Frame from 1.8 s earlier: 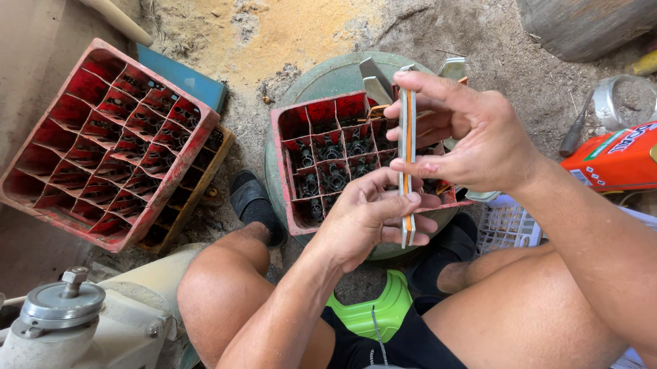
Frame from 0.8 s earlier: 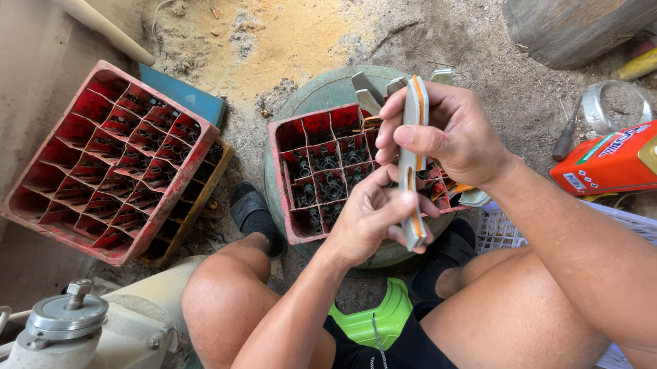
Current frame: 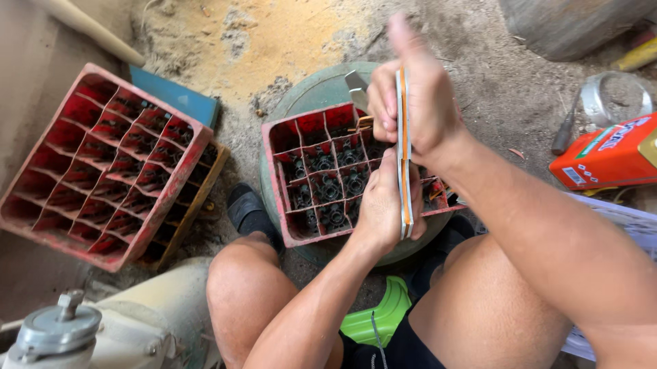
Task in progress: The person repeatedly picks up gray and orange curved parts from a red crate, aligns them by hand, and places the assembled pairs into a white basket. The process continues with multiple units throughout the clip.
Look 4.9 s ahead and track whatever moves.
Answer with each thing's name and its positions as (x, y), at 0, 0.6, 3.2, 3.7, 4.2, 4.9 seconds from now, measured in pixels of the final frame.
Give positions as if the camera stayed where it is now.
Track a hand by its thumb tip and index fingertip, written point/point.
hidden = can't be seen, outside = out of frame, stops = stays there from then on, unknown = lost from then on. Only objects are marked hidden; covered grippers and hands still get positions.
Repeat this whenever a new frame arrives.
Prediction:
gray and orange layered curved part: (404, 152) (372, 145) hidden hidden hidden hidden
left hand: (385, 145)/(413, 189) (371, 142)/(401, 175) (350, 246)/(331, 209) (343, 246)/(327, 225) (330, 248)/(314, 233) (327, 251)/(311, 237)
right hand: (407, 11)/(403, 105) (393, 204)/(388, 107) unknown

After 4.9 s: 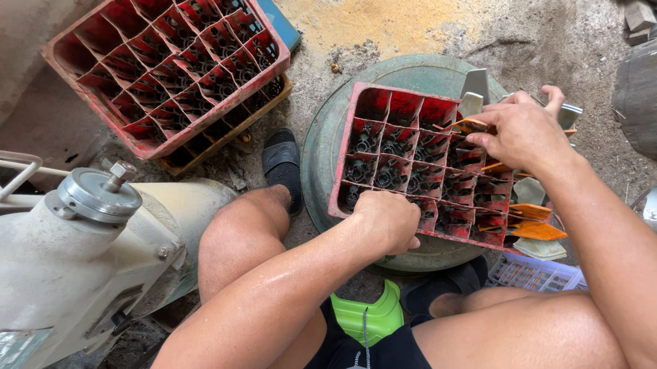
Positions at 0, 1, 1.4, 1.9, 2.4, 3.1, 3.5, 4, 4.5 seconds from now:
gray curved part: (470, 106) (475, 72) (470, 98) (455, 109) (470, 109) (470, 123) (494, 135) (487, 131) (507, 128)
orange curved part with black blotches: (467, 126) (484, 98) (489, 132) (499, 117) (488, 117) (480, 127) (504, 137) (495, 135) (514, 133)
left hand: (415, 250)/(398, 228) (403, 116)/(399, 122) (460, 156)/(450, 149) (445, 151)/(439, 132) (466, 149)/(462, 135) (478, 152)/(470, 144) (483, 177)/(481, 171) (479, 166)/(488, 165) (488, 179)/(485, 158)
right hand: (470, 141)/(472, 125) (502, 71)/(484, 80) (490, 118)/(500, 90) (541, 121)/(539, 55) (507, 117)/(504, 65) (495, 135)/(492, 63) (498, 137)/(550, 33) (522, 147)/(584, 7) (541, 98)/(533, 69)

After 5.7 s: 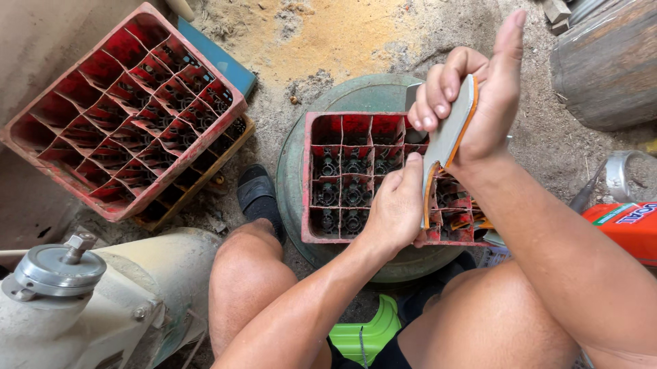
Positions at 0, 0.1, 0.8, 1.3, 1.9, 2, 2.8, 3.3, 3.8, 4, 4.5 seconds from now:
gray curved part: (443, 141) (443, 142) (331, 88) (340, 103) (400, 127) (404, 127) (418, 140) (420, 145) (420, 146) (419, 149) (434, 168)
orange curved part with black blotches: (455, 149) (453, 148) (338, 90) (353, 118) (406, 129) (410, 130) (423, 140) (427, 145) (427, 146) (424, 149) (440, 168)
gray curved part: (413, 97) (414, 101) (417, 109) (456, 81) (431, 145) (433, 142) (444, 146) (435, 149) (433, 150) (430, 154) (447, 172)
left hand: (411, 154)/(427, 200) (413, 156)/(425, 206) (340, 117)/(342, 123) (360, 134)/(372, 139) (399, 149)/(405, 138) (404, 150)/(408, 140) (422, 158)/(430, 146) (424, 157)/(428, 151) (424, 163)/(428, 153) (424, 165)/(426, 162) (437, 182)/(451, 185)
right hand: (528, 35)/(465, 109) (497, 27)/(457, 115) (426, 108)/(432, 104) (433, 56)/(446, 23) (429, 135)/(418, 81) (430, 132)/(421, 79) (433, 139)/(429, 83) (434, 133)/(428, 85) (429, 132)/(422, 91) (426, 148)/(429, 82) (432, 178)/(450, 75)

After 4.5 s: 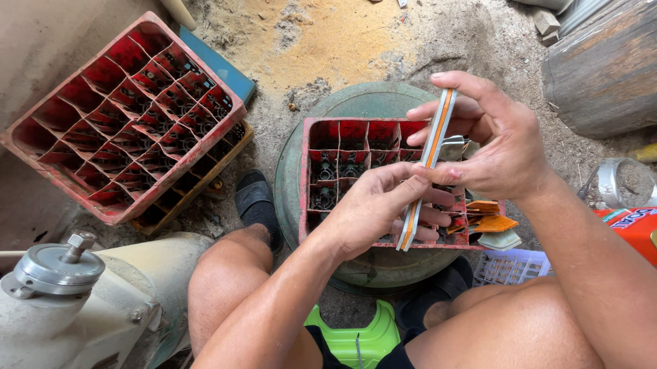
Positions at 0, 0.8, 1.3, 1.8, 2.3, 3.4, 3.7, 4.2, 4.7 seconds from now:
gray curved part: (423, 164) (439, 152) (443, 151) (451, 151) (479, 180) (586, 330) (585, 305) (583, 298) hidden
orange curved part with black blotches: (428, 164) (448, 155) (451, 153) (456, 151) (483, 181) hidden hidden hidden hidden
gray curved part: (432, 165) (453, 155) (456, 154) (462, 152) (486, 183) hidden hidden hidden hidden
left hand: (426, 178)/(441, 182) (444, 183)/(449, 171) (416, 147)/(444, 183) (434, 148)/(450, 182) (469, 178)/(477, 213) (451, 259)/(428, 238) (441, 258)/(416, 237) (431, 256)/(409, 238) (395, 266)/(375, 247)
right hand: (421, 174)/(434, 75) (445, 113)/(434, 109) (483, 94)/(450, 114) (481, 50)/(470, 107) (551, 77)/(492, 128) (581, 342)/(608, 340) (547, 312)/(570, 307) (544, 304)/(570, 294) (611, 246)/(627, 247)

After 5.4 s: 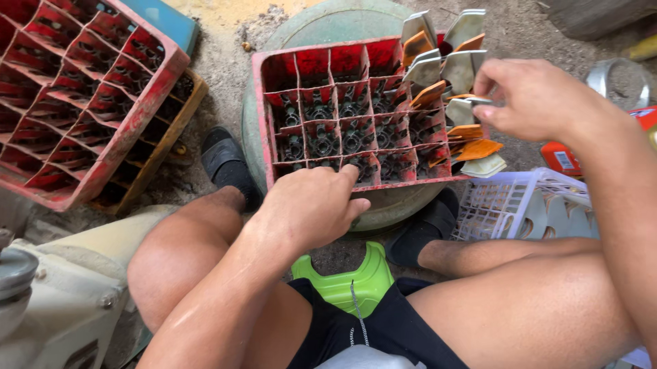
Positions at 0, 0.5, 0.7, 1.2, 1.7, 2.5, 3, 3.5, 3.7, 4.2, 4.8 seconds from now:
orange curved part: (478, 150) (478, 150) (478, 150) (478, 150) (488, 149) (478, 149) (466, 152) (426, 135) (432, 131) (436, 159) (484, 144)
pale gray curved part: (483, 166) (483, 166) (483, 166) (490, 167) (495, 163) (490, 158) (484, 161) (442, 146) (450, 143) (445, 162) (527, 152)
left hand: (366, 203)/(341, 189) (355, 202)/(333, 186) (357, 200)/(334, 184) (359, 200)/(338, 184) (485, 174)/(487, 152) (501, 177)/(513, 159) (487, 174)/(492, 166) (422, 153)/(419, 158) (422, 150)/(418, 161) (417, 186)/(404, 162) (464, 203)/(471, 170)
right hand: (479, 113)/(485, 94) (496, 191)/(511, 145) (481, 183)/(514, 146) (492, 183)/(514, 161) (501, 178)/(514, 153) (513, 182)/(524, 153) (512, 186)/(512, 148) (518, 171)/(523, 142) (486, 165)/(491, 129) (446, 168)/(451, 138) (537, 161)/(479, 92)

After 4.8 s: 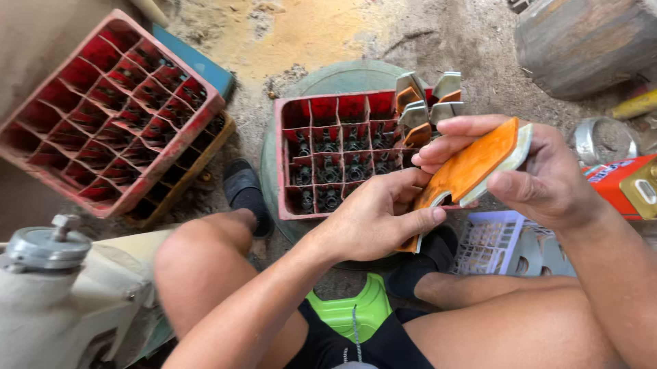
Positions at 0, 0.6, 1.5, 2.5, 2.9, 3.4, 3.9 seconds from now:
orange curved part: (464, 172) (417, 145) (388, 145) (383, 148) (378, 149) (348, 133) (294, 158)
pale gray curved part: (493, 176) (436, 139) (392, 138) (389, 145) (384, 148) (375, 154) (420, 130)
left hand: (440, 214)/(448, 189) (410, 180)/(397, 135) (372, 189)/(364, 152) (388, 184)/(354, 138) (382, 180)/(351, 140) (342, 151)/(349, 127) (291, 150)/(298, 134)
right hand: (486, 175)/(448, 125) (424, 143)/(392, 86) (378, 148)/(364, 121) (379, 171)/(364, 133) (379, 173)/(358, 128) (390, 132)/(368, 121) (461, 113)/(439, 82)

